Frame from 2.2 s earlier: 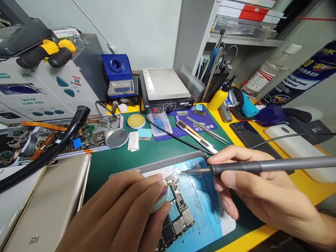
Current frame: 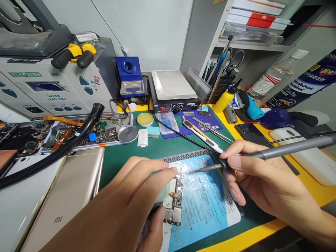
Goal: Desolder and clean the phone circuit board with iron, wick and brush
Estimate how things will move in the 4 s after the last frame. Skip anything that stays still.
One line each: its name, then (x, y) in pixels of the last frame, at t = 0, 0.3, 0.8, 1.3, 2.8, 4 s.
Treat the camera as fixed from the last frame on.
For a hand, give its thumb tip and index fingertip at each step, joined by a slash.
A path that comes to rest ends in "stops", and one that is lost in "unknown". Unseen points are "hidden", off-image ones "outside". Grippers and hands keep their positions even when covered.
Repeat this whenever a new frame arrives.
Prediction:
grey soldering iron: (257, 156) (267, 156) (269, 158) (266, 157) (122, 52) (102, 51)
teal desoldering wick spool: (160, 188) (159, 192) (155, 190) (155, 190) (156, 183) (98, 199)
left hand: (152, 201)/(177, 183) (152, 201)/(172, 180) (155, 196)/(171, 174) (152, 194)/(167, 175) (165, 192)/(153, 180) (117, 196)/(118, 183)
right hand: (228, 158)/(224, 161) (224, 158)/(225, 160) (220, 158)/(223, 161) (221, 156)/(221, 160) (105, 48)/(118, 53) unknown

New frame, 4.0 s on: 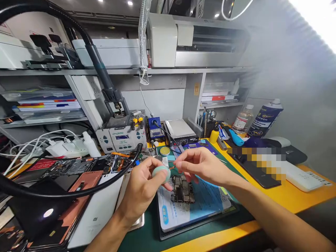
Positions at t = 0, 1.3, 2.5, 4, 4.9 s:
teal desoldering wick spool: (161, 174) (163, 187) (162, 192) (163, 191) (162, 187)
left hand: (170, 168)/(165, 172) (181, 185)/(175, 190) (178, 190)/(174, 199) (180, 191)/(175, 198) (177, 187)/(171, 195)
right hand: (172, 167)/(176, 169) (183, 186)/(183, 186) (180, 193)/(177, 194) (181, 190)/(181, 194) (182, 187)/(179, 188)

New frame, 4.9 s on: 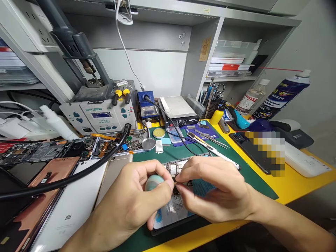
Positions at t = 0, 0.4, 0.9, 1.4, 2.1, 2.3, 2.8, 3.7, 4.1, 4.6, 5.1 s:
teal desoldering wick spool: (154, 185) (155, 185) (154, 186) (154, 185) (156, 187) (157, 195) (152, 188) (157, 188) (152, 182) (154, 188) (153, 186)
left hand: (174, 184)/(166, 191) (175, 184)/(166, 192) (175, 184)/(165, 193) (176, 181)/(167, 190) (178, 189)/(170, 195) (180, 192)/(170, 197) (175, 195)/(168, 197) (176, 189)/(174, 195) (172, 171)/(173, 183) (173, 176)/(178, 191) (172, 176)/(177, 185)
right hand: (182, 185)/(178, 189) (180, 186)/(182, 194) (179, 188)/(172, 188) (181, 185)/(175, 190) (180, 192)/(181, 198) (181, 191)/(176, 199) (181, 190)/(171, 184) (183, 186)/(184, 195) (180, 180)/(173, 176) (179, 183)/(180, 183) (173, 197)/(178, 185)

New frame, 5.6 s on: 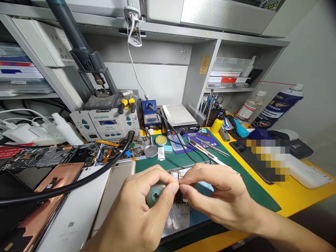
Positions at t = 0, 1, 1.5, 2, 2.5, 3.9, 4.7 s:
teal desoldering wick spool: (156, 195) (157, 192) (157, 193) (159, 195) (160, 199) (151, 208) (157, 195)
left hand: (175, 183)/(178, 197) (181, 180)/(176, 195) (178, 184)/(175, 194) (182, 185)/(177, 199) (183, 177)/(176, 196) (187, 196)/(166, 204) (183, 177)/(178, 195)
right hand: (181, 188)/(178, 193) (184, 189)/(181, 186) (183, 188)/(181, 193) (187, 191)/(185, 197) (182, 189)/(183, 195) (190, 200)/(173, 196) (177, 187)/(175, 189)

